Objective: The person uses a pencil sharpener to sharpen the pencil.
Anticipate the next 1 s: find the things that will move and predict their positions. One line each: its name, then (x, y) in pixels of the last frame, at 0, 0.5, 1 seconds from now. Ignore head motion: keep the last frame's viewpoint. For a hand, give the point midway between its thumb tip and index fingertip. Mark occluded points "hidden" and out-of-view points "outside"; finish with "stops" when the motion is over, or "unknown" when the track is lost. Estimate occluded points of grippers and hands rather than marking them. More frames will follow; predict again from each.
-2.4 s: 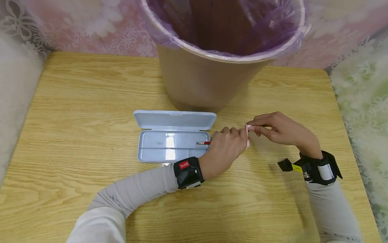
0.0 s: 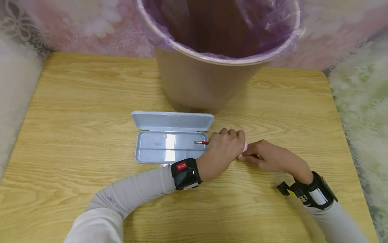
right hand: (244, 161) (254, 162) (250, 134)

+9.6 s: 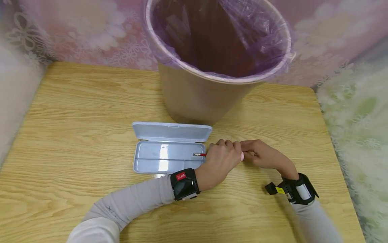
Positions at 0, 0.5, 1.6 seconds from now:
right hand: (242, 155) (247, 174) (242, 153)

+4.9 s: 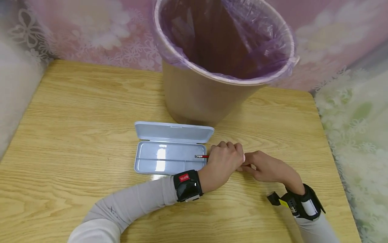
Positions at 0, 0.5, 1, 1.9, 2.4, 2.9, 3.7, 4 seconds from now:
right hand: (243, 169) (252, 170) (252, 152) (245, 177) (252, 173) (251, 151) (243, 161) (243, 175)

